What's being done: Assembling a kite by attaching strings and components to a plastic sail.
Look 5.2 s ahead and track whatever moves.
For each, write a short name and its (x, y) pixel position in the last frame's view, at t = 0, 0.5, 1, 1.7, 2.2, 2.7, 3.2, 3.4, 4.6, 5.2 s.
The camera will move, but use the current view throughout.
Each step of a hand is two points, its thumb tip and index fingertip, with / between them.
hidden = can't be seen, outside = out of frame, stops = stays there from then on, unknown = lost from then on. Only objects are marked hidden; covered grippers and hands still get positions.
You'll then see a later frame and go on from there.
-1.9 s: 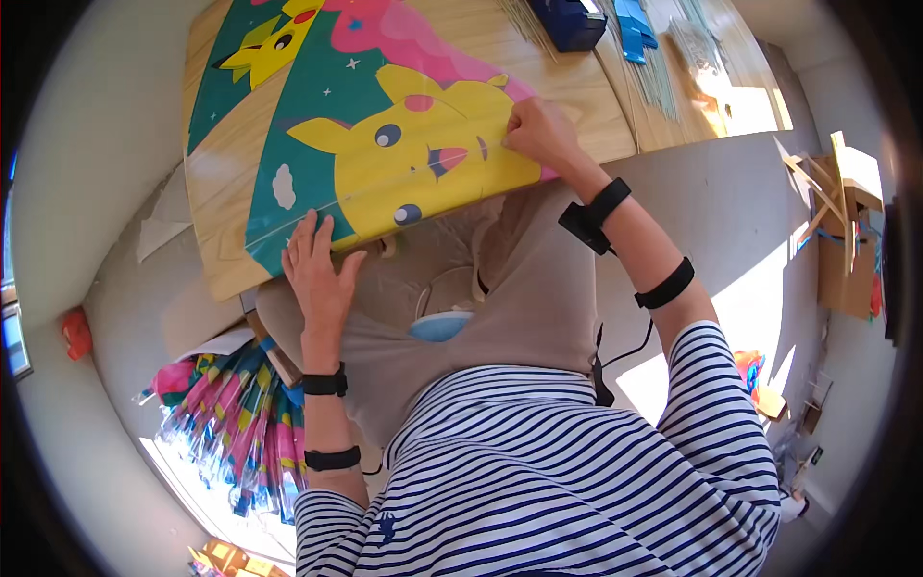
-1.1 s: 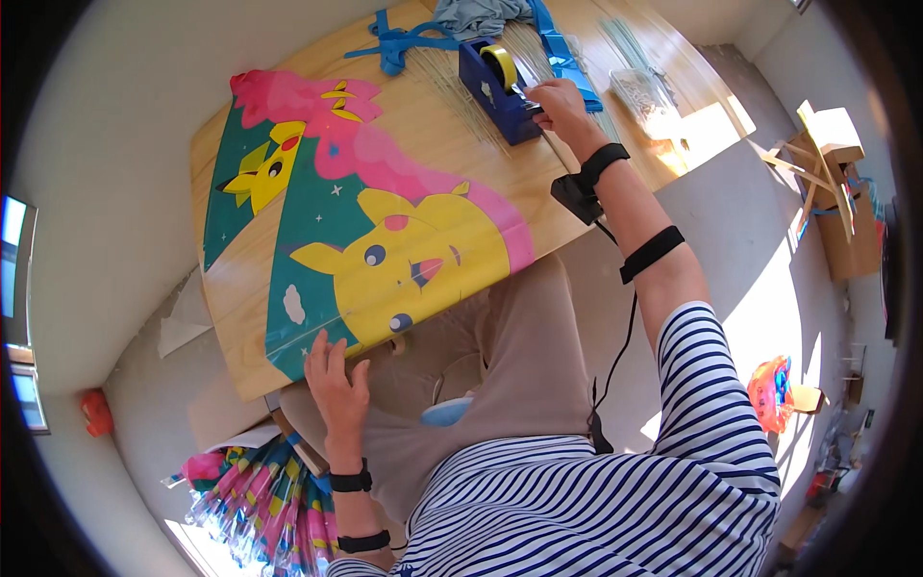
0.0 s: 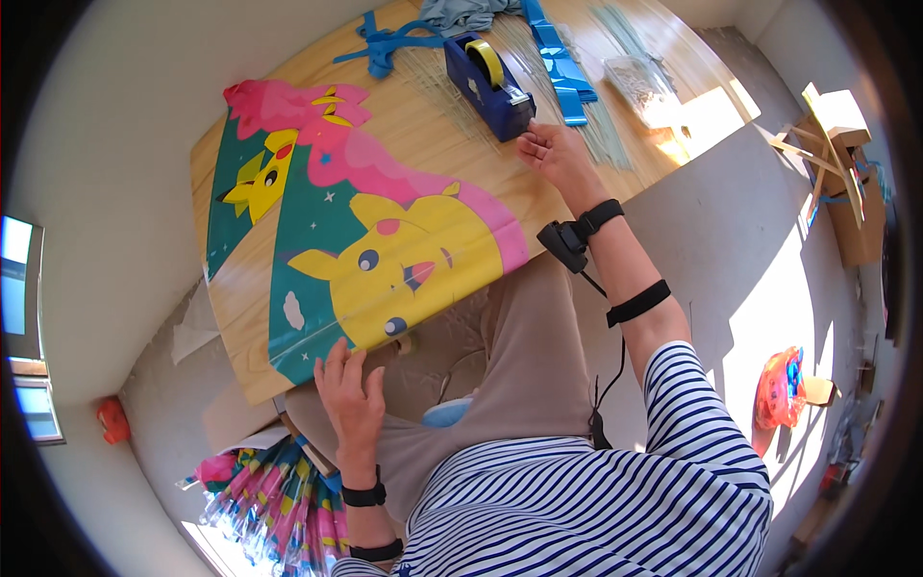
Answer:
Pikachu plastic kite sail: (381, 268) (382, 267) (379, 267) (381, 264) (379, 266) (378, 265) (380, 265) (381, 266) (358, 283) (349, 293)
piece of clear tape: (526, 121) (531, 123) (465, 240) (467, 246) (467, 248) (468, 243) hidden hidden hidden hidden
left hand: (375, 372)/(362, 356) (380, 369)/(365, 352) (426, 340)/(412, 320) (482, 315)/(467, 293) (482, 315)/(468, 291) (484, 313)/(470, 291) (482, 315)/(468, 289) (481, 316)/(467, 292) (310, 377)/(309, 380) (318, 368)/(319, 373)
right hand: (532, 120)/(531, 125) (539, 124)/(539, 134) (471, 240)/(477, 241) (477, 239)/(480, 234) (476, 241)/(485, 243) (487, 212)/(491, 209) (462, 246)/(459, 246) (471, 242)/(467, 239) (406, 274)/(401, 259) (370, 300)/(350, 273)

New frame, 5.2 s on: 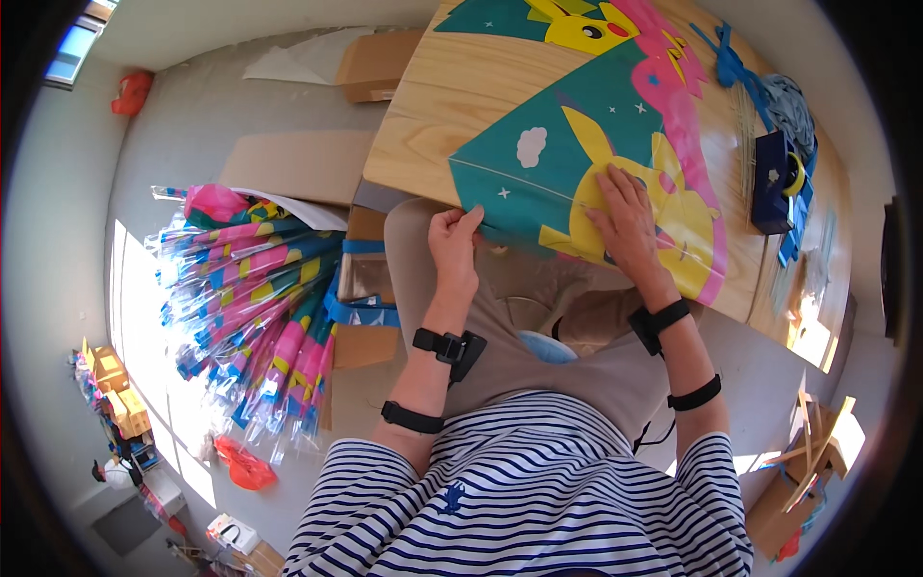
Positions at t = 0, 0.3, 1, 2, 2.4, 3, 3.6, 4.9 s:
Pikachu plastic kite sail: (588, 188) (588, 188) (590, 199) (653, 192) (643, 211) (788, 335) (768, 316) (700, 316)
left hand: (477, 208)/(467, 212) (473, 186)/(459, 185) (455, 163)/(441, 157) (518, 163)/(511, 153) (531, 165)/(516, 128) (842, 215)/(835, 210) unknown
right hand: (595, 210)/(605, 176) (596, 210)/(606, 176) (596, 207)/(605, 178) (542, 227)/(567, 163) (668, 229)/(664, 205) (656, 406)/(678, 408) (605, 291)/(610, 242) (660, 221)/(686, 159)

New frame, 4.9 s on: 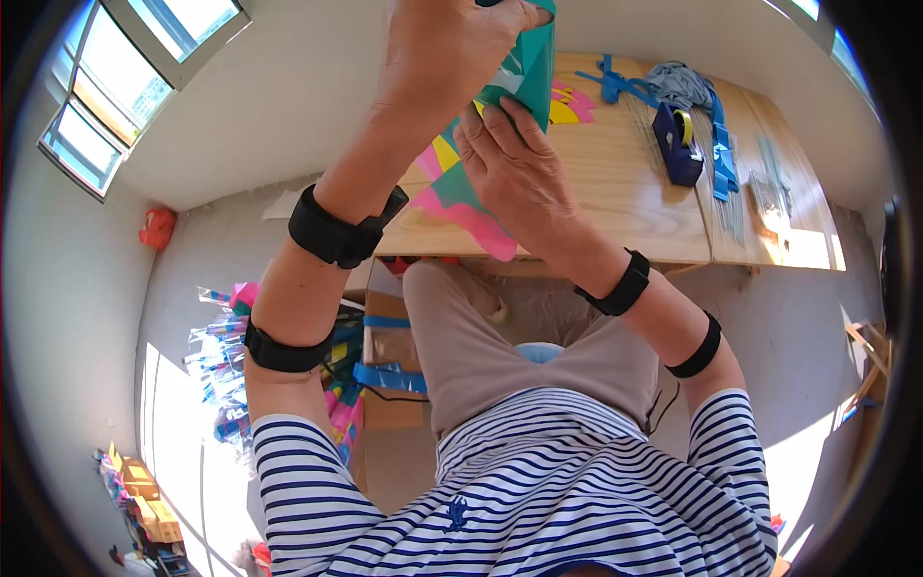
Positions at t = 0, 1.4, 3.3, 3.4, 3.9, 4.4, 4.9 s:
Pikachu plastic kite sail: (476, 159) (503, 127) (638, 221) (648, 225) (639, 202) (604, 183) (531, 217)
left hand: (543, 8)/(516, 8) (465, 37)/(464, 9) (634, 158)/(637, 133) (644, 173)/(647, 147) (596, 192)/(610, 156) (521, 109)/(510, 105) (474, 157)/(489, 103)
right hand: (489, 163)/(474, 128) (550, 156)/(566, 89) (701, 150)/(696, 117) (672, 126)/(662, 100) (723, 129)/(721, 117) (767, 116)/(760, 102) (591, 127)/(593, 118)

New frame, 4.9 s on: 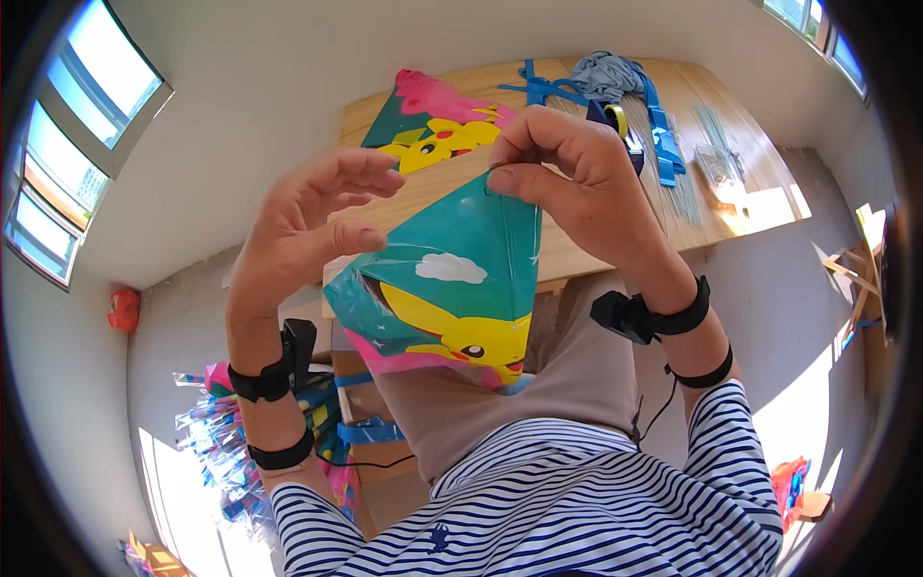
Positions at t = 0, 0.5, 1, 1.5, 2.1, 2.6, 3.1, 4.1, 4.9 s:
Pikachu plastic kite sail: (454, 296) (453, 295) (449, 295) (443, 296) (441, 296) (441, 298) (446, 299) (444, 306) (473, 260)
left hand: (385, 238)/(392, 172) (458, 210)/(455, 185) (444, 203)/(447, 190) (436, 186)/(447, 182) (436, 201)/(441, 192) (434, 203)/(435, 200) (439, 201)/(437, 201) (428, 201)/(428, 202) (369, 189)/(366, 189)
right hand: (504, 179)/(505, 168) (484, 209)/(476, 182) (482, 198)/(471, 189) (478, 196)/(470, 192) (472, 197)/(478, 183) (464, 221)/(473, 210) (464, 205)/(473, 204) (459, 213)/(466, 211) (567, 254)/(574, 239)

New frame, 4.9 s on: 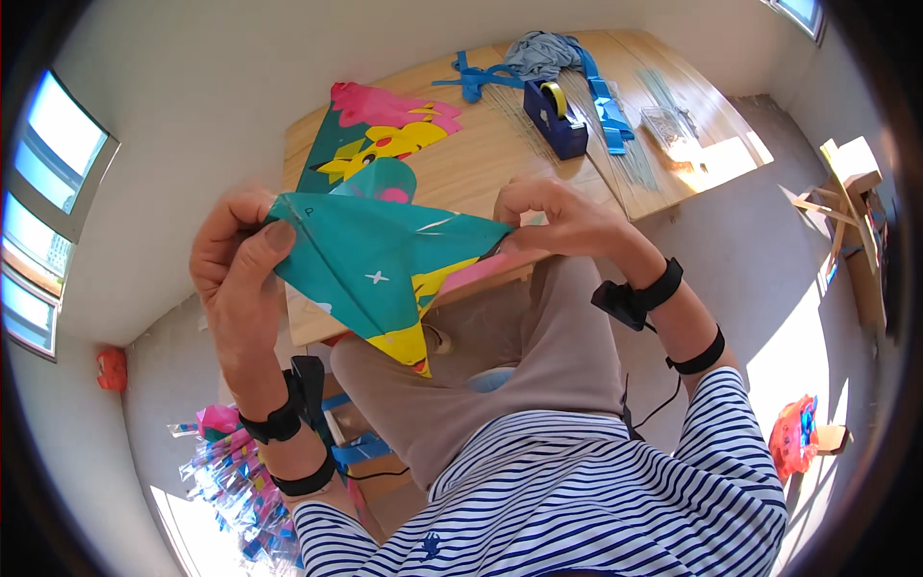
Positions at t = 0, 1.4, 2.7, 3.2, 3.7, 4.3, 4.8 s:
Pikachu plastic kite sail: (404, 274) (507, 216) (514, 212) (502, 223) (504, 231) stops
piece of clear tape: hidden (571, 133) (573, 141) (550, 97) (489, 113) (494, 123) (503, 132)
left hand: (281, 227)/(280, 227) (413, 160)/(407, 157) (430, 153)/(425, 152) (460, 144)/(463, 135) (468, 125)/(482, 125) (481, 120)/(490, 138) (501, 146)/(498, 142)
right hand: (507, 247)/(513, 230) (576, 126)/(576, 133) (575, 146)/(575, 148) (551, 79)/(556, 92) (508, 107)/(519, 109) (518, 112)/(517, 115) (522, 112)/(528, 115)

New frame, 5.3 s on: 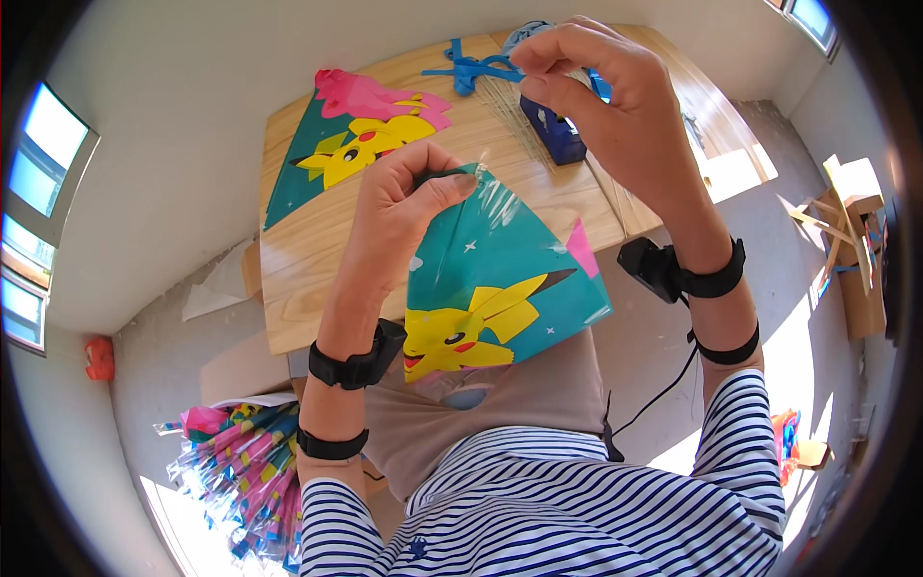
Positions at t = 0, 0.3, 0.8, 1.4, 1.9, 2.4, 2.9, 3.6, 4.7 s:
Pikachu plastic kite sail: (487, 281) (484, 288) (484, 288) (486, 287) (497, 253) (452, 248) (403, 314) (361, 244) (359, 253)
piece of clear tape: (482, 162) (483, 169) (488, 180) (476, 180) hidden hidden hidden hidden hidden
left hand: (470, 180)/(463, 178) (468, 179)/(462, 179) (478, 180)/(473, 177) (465, 170)/(464, 176) (439, 255)/(410, 221) (478, 295)/(425, 256) (459, 364)/(404, 334) (414, 294)/(413, 273) (226, 220)/(230, 189)
right hand: (536, 84)/(529, 70) (502, 164)/(499, 157) (507, 166)/(512, 165) (492, 175)/(501, 171) (549, 100)/(540, 115) (542, 78)/(524, 92) (463, 109)/(439, 126) (420, 126)/(421, 129) (526, 179)/(528, 185)

